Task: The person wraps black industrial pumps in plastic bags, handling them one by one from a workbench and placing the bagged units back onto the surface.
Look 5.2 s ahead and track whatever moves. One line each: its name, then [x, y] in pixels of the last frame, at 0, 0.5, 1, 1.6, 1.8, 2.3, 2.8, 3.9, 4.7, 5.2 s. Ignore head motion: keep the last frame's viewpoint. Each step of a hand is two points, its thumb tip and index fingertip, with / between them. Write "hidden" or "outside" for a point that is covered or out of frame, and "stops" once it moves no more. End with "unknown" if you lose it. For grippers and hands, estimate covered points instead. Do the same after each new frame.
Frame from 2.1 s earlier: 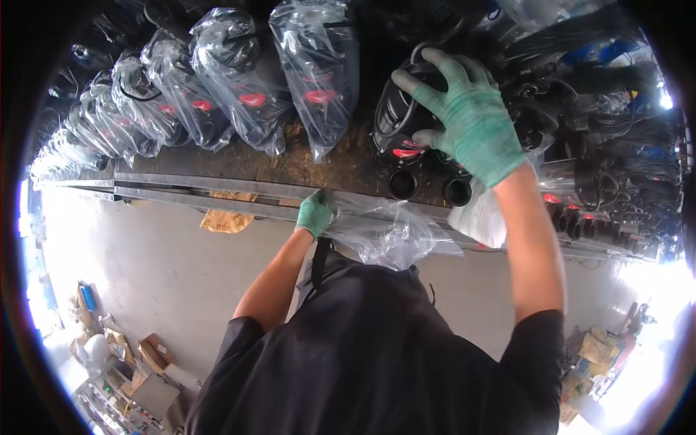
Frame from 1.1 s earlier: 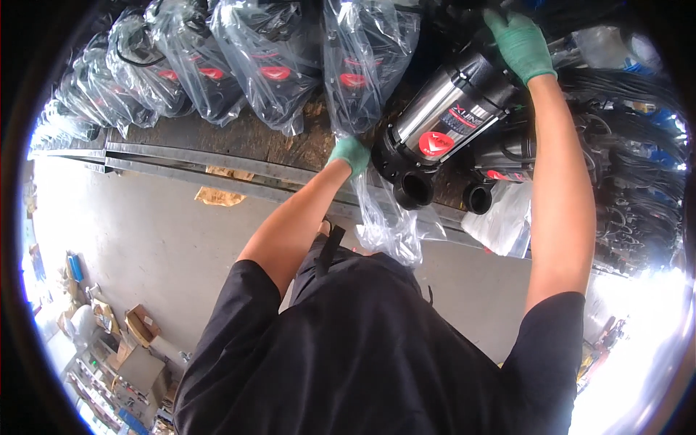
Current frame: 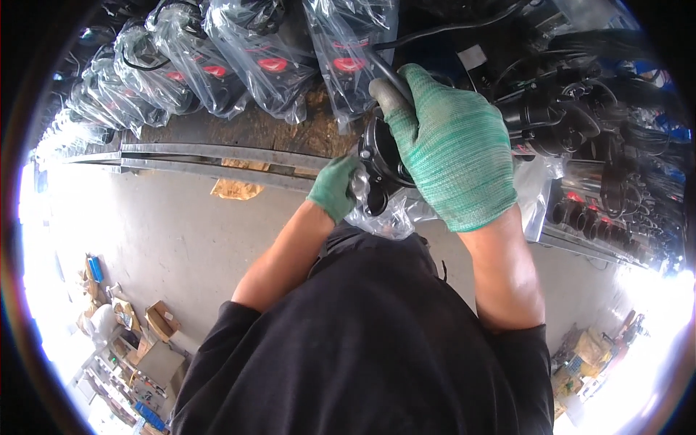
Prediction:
black and steel pump with red label: [394, 152] [411, 190] [428, 189] [436, 193] [435, 185] [458, 146] [464, 141] stops
clear plastic bag: [386, 215] [367, 202] [366, 205] [359, 167] [402, 137] [446, 114] [425, 131] [494, 144] [468, 179] [472, 174]
left hand: [357, 160]/[362, 155] [338, 144]/[347, 140] [350, 164]/[363, 154] [386, 139]/[390, 133] [405, 120]/[407, 113] outside [304, 32]/[336, 32] [396, 106]/[423, 58] [445, 104]/[452, 63] [446, 123]/[439, 109]
right hand: [376, 91]/[409, 94] [437, 247]/[458, 238] [475, 239]/[494, 229] [460, 261]/[476, 253] [455, 246]/[473, 237] [484, 87]/[481, 125] [523, 78]/[518, 39] [611, 163]/[609, 140] [543, 144]/[535, 90] [548, 135]/[539, 103]

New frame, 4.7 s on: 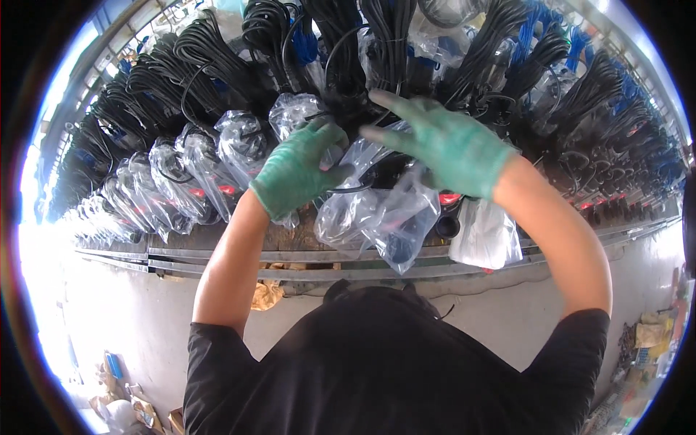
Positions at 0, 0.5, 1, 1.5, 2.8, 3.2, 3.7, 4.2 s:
black and steel pump with red label: [397, 201] [397, 201] [397, 201] [397, 201] [384, 200] [358, 199] [354, 154] [349, 152]
clear plastic bag: [386, 212] [392, 208] [395, 206] [393, 208] [379, 212] [353, 205] [352, 166] [348, 162]
left hand: [351, 173]/[350, 149] [362, 185]/[357, 179] [382, 206]/[401, 177] [372, 211]/[368, 172] [383, 165]/[391, 149] [371, 142]/[383, 135] [339, 100]/[352, 88] [339, 100]/[350, 84]
right hand: [418, 165]/[389, 138] [424, 158]/[412, 143] [403, 207]/[394, 196] [415, 169]/[422, 172] [411, 201]/[417, 188] [385, 228]/[388, 228] [430, 209]/[432, 199] [513, 201]/[513, 188]

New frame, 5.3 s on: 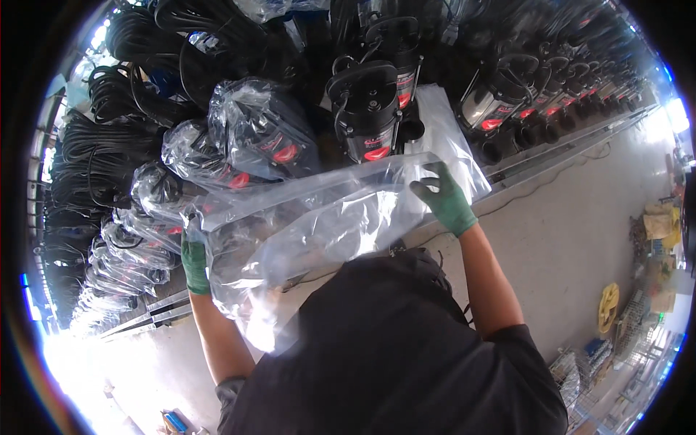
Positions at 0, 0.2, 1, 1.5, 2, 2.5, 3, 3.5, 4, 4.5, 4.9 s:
black and steel pump with red label: [368, 117] [368, 117] [368, 117] [368, 117] [368, 117] [368, 117] [368, 117] [368, 117] [368, 117] [368, 117] [358, 137]
clear plastic bag: [321, 223] [326, 217] [318, 213] [360, 217] [395, 195] [398, 219] [392, 212] [410, 221] [412, 232] [413, 231] [407, 242]
left hand: [204, 231]/[195, 216] [192, 239]/[184, 226] [207, 238]/[213, 235] [287, 205]/[278, 193] [305, 170]/[320, 161] [350, 217]/[354, 213] [309, 222]/[320, 219] [331, 212]/[338, 218] [358, 233]/[361, 234] [344, 239]/[343, 245] [351, 255]/[349, 255]
right hand: [415, 187]/[424, 164] [402, 192]/[397, 172] [422, 169]/[431, 171] [303, 283]/[309, 247] [362, 228]/[363, 218] [383, 210]/[380, 210] [447, 175]/[438, 173] [434, 215]/[431, 208] [422, 202]/[433, 215] [393, 131]/[380, 112] [336, 135]/[341, 111]

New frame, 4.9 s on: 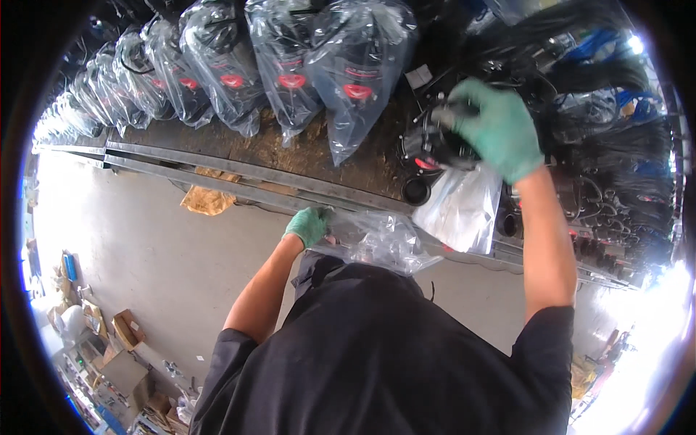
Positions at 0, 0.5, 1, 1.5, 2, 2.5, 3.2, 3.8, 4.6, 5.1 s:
black and steel pump with red label: [446, 136] [429, 125] [443, 118] [444, 124] [438, 115] [434, 115] [443, 122] [458, 163] [413, 157] [433, 137]
clear plastic bag: [381, 239] [381, 238] [385, 229] [386, 220] [397, 223] [399, 223] [389, 220] [385, 225] [376, 218] [388, 196]
left hand: [330, 219]/[326, 217] [346, 212]/[356, 203] [373, 149]/[367, 145] [371, 169]/[369, 148] [417, 205]/[415, 185] [399, 208]/[403, 184] [370, 158]/[375, 140] [385, 151]/[384, 146] [397, 147]/[399, 143] [382, 175]/[380, 152]
right hand: [439, 121]/[453, 105] [443, 50]/[468, 49] [455, 47]/[471, 50] [434, 53]/[454, 53] [436, 38]/[459, 42] [431, 38]/[460, 45] [446, 53]/[475, 63] [475, 173]/[488, 167] [443, 195]/[463, 182] [474, 107]/[478, 111]

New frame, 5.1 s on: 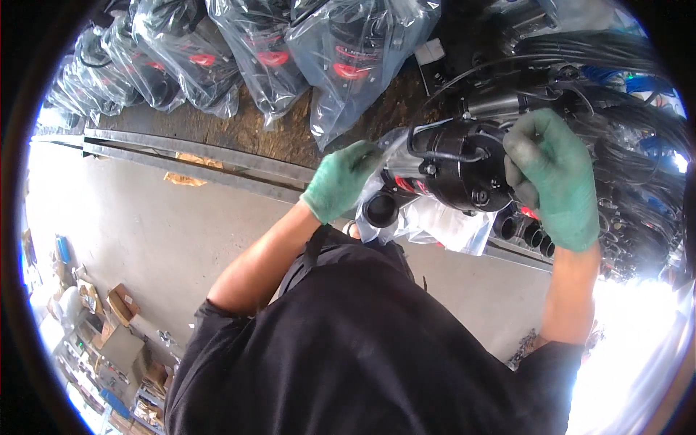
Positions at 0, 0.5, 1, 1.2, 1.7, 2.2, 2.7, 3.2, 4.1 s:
black and steel pump with red label: [448, 165] [449, 171] [465, 191] [463, 204] [464, 210] [472, 248] [472, 247] [456, 275] [456, 275]
clear plastic bag: [383, 196] [376, 190] [379, 197] [381, 200] [386, 206] [400, 202] [485, 291] [487, 295] [430, 280]
left hand: [377, 171]/[377, 143] [346, 193]/[350, 190] [363, 138]/[379, 121] [392, 133]/[395, 127] [411, 134]/[423, 131] [471, 115]/[478, 114] [551, 115]/[547, 83] [404, 61]/[437, 65] [371, 91]/[408, 73]
right hand: [508, 135]/[510, 136] [497, 120]/[498, 118] [479, 167]/[491, 146] [462, 241]/[473, 200] [432, 209]/[466, 191] [466, 195]/[488, 217] [419, 164]/[446, 134] [493, 333]/[543, 266] [460, 185]/[474, 188]

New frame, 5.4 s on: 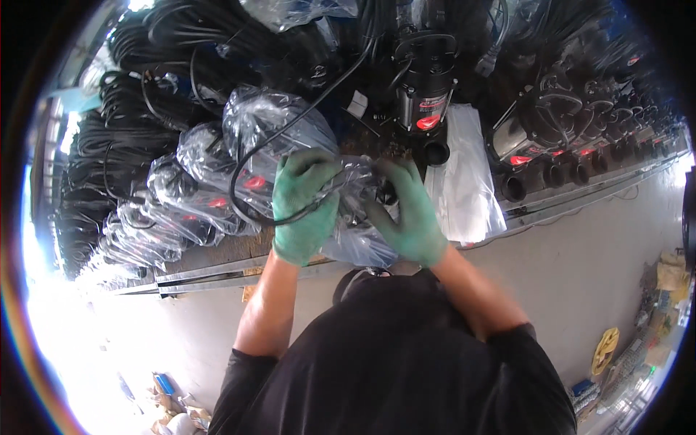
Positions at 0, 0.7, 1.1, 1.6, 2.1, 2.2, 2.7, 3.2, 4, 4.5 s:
black and steel pump with red label: [353, 207] [352, 116] [363, 104] [392, 98] [392, 98] [392, 98] [392, 98] hidden hidden hidden
clear plastic bag: [353, 215] [358, 118] [376, 105] [410, 98] [410, 98] [410, 98] [410, 98] hidden hidden hidden
stack of folded plastic bags: [462, 179] [462, 179] [462, 179] [454, 179] [451, 174] [449, 175] [457, 168] [526, 125] [600, 116] [612, 161]
black and steel pump with red label: hidden hidden hidden [596, 133] [596, 133] [596, 133] [596, 133] [596, 133] [583, 80] [603, 88]
left hand: [332, 186]/[338, 166] [330, 66]/[333, 57] [316, 60]/[325, 49] [387, 181]/[373, 161] [446, 188]/[440, 190] [442, 190]/[439, 190] [483, 237]/[487, 208] [545, 174]/[541, 158] [616, 180]/[612, 163] [616, 184]/[611, 169]
right hand: [375, 201]/[384, 171] [376, 153]/[385, 159] [441, 187]/[451, 170] [460, 203]/[484, 192] [447, 201]/[453, 205] [448, 199]/[445, 200] [498, 256]/[519, 215] [608, 203]/[613, 172] [570, 119]/[570, 105] [617, 180]/[621, 159]

